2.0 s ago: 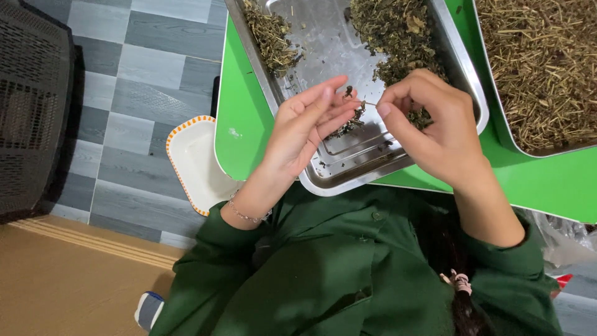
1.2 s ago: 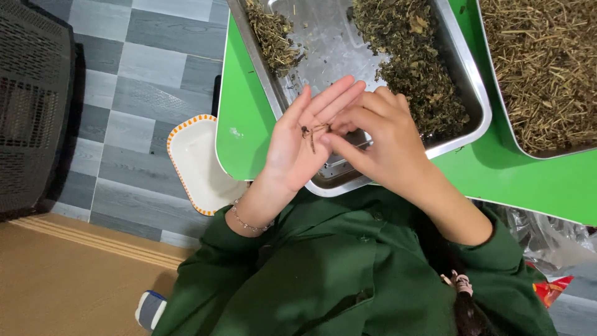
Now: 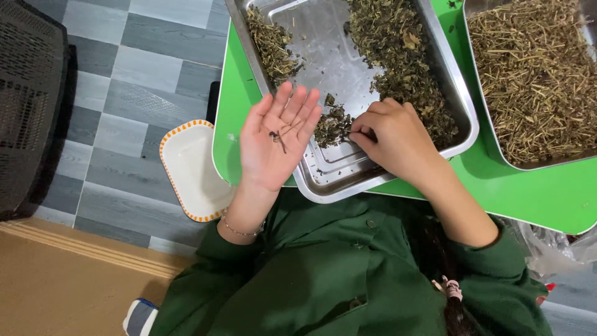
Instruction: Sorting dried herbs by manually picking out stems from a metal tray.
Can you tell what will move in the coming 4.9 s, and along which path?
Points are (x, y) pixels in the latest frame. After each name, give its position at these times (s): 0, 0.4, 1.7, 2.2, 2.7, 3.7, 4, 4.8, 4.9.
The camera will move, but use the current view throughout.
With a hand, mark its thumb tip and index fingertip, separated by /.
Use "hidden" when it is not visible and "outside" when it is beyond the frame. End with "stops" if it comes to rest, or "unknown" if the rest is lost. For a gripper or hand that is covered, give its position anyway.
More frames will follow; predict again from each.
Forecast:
small bunch of dried herb stems: (281, 135) (290, 140) (297, 148) (294, 145) (291, 145) (293, 145) (295, 145) (296, 145) (302, 146)
left hand: (269, 97)/(290, 84) (284, 101)/(312, 84) (291, 112)/(321, 96) (289, 113)/(320, 96) (287, 113)/(319, 95) (285, 113)/(318, 96) (286, 113)/(318, 97) (289, 113)/(322, 97) (295, 114)/(328, 99)
right hand: (357, 135)/(355, 131) (368, 121)/(364, 116) (369, 139)/(366, 134) (359, 129)/(356, 122) (361, 128)/(363, 126) (360, 127)/(364, 125) (359, 128)/(363, 123) (360, 129)/(361, 126) (359, 133)/(354, 129)

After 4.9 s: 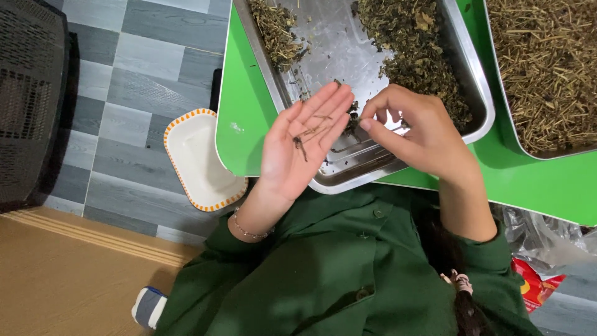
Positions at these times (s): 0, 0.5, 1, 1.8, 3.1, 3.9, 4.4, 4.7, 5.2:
small bunch of dried herb stems: (307, 136) (323, 144) (307, 136) (304, 135) (310, 134) (313, 137) (291, 132) (294, 133) (285, 131)
left hand: (300, 102)/(334, 86) (318, 111)/(350, 96) (303, 103)/(338, 91) (299, 103)/(333, 93) (302, 102)/(333, 97) (308, 107)/(340, 95) (283, 102)/(307, 89) (285, 101)/(318, 84) (277, 98)/(309, 80)
right hand: (367, 122)/(362, 118) (346, 124)/(338, 120) (385, 144)/(386, 143) (378, 129)/(376, 123) (376, 130)/(382, 123) (360, 111)/(360, 104) (368, 122)/(377, 123) (369, 118)/(377, 120) (338, 116)/(346, 113)

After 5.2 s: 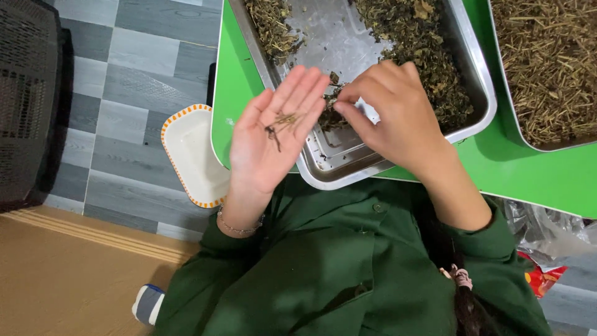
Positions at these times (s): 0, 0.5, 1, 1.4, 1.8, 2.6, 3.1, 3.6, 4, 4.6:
small bunch of dried herb stems: (281, 125) (278, 122) (279, 122) (302, 128) (300, 128) (302, 122) (271, 115) (274, 113) (275, 110) (286, 113)
left hand: (271, 91)/(304, 71) (266, 90)/(296, 70) (267, 91)/(295, 70) (289, 98)/(321, 78) (289, 97)/(318, 81) (292, 92)/(322, 74) (257, 79)/(287, 54) (258, 81)/(289, 60) (260, 81)/(290, 60) (272, 81)/(302, 64)
right hand: (334, 109)/(342, 105) (353, 118)/(349, 118) (342, 120)/(351, 124) (332, 116)/(327, 113) (355, 111)/(359, 112) (349, 108)/(350, 92) (337, 98)/(335, 94) (350, 94)/(341, 93) (352, 92)/(345, 89) (356, 90)/(362, 87)

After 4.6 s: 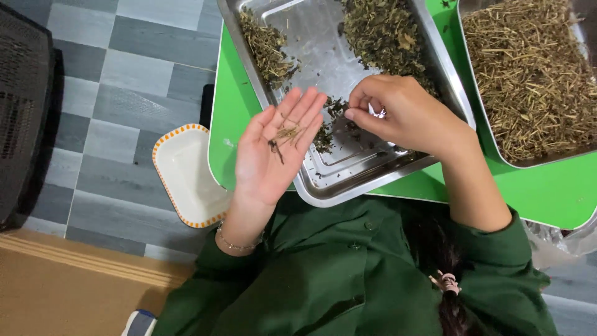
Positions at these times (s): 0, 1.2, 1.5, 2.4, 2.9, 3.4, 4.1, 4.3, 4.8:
small bunch of dried herb stems: (285, 137) (303, 141) (282, 136) (284, 136) (284, 137) (285, 137) (286, 142) (289, 142) (292, 142)
left hand: (272, 109)/(300, 93) (290, 114)/(321, 95) (269, 110)/(298, 87) (269, 110)/(299, 93) (269, 111)/(298, 93) (271, 111)/(300, 93) (273, 115)/(302, 98) (277, 115)/(305, 99) (279, 116)/(310, 100)
right hand: (350, 117)/(355, 114) (320, 125)/(322, 122) (355, 127)/(352, 119) (375, 111)/(369, 103) (368, 123)/(369, 122) (372, 123)/(369, 120) (375, 105)/(371, 102) (385, 97)/(375, 93) (375, 99)/(375, 101)

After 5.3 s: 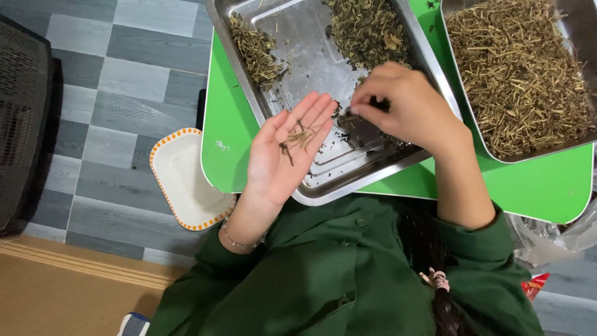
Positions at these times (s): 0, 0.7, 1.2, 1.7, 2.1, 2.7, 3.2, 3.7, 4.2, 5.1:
small bunch of dried herb stems: (298, 137) (294, 136) (294, 135) (296, 135) (309, 142) (301, 137) (308, 142) (338, 101) hidden hidden
left hand: (287, 113)/(315, 95) (283, 111)/(311, 94) (283, 111)/(310, 95) (286, 110)/(315, 97) (303, 117)/(328, 107) (291, 113)/(317, 98) (300, 117)/(326, 104) (340, 61)/(383, 56) outside (299, 110)/(297, 90)
right hand: (353, 106)/(350, 100) (357, 117)/(359, 110) (353, 120)/(353, 115) (356, 112)/(358, 115) (340, 116)/(326, 103) (355, 131)/(356, 127) (323, 136)/(321, 133) (444, 141)/(447, 132) (440, 157)/(439, 156) (338, 117)/(343, 115)

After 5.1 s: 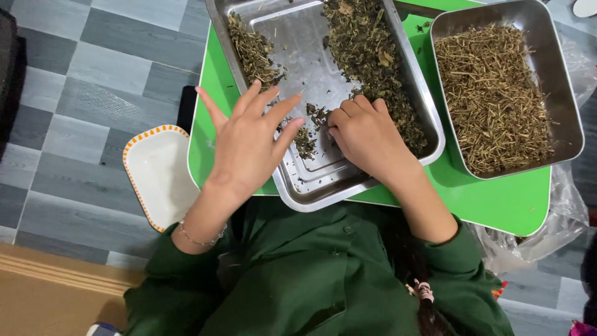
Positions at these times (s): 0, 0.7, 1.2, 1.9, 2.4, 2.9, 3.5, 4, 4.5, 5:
few thin dried herb stems: hidden hidden hidden hidden hidden (308, 131) (273, 119) (274, 117) (292, 124) (280, 129)
left hand: (301, 119)/(299, 99) (291, 130)/(298, 128) (302, 136)/(303, 135) (303, 118)/(306, 114) (301, 107)/(318, 97) (297, 107)/(324, 99) (266, 100)/(291, 78) (265, 94)/(291, 84) (289, 101)/(315, 88) (274, 99)/(303, 86)
right hand: (333, 129)/(338, 126) (339, 126)/(342, 126) (334, 130)/(338, 132) (353, 126)/(349, 114) (337, 138)/(333, 136) (327, 119)/(324, 113) (328, 122)/(326, 124) (328, 119)/(335, 118) (325, 119)/(329, 117) (325, 125)/(328, 125)

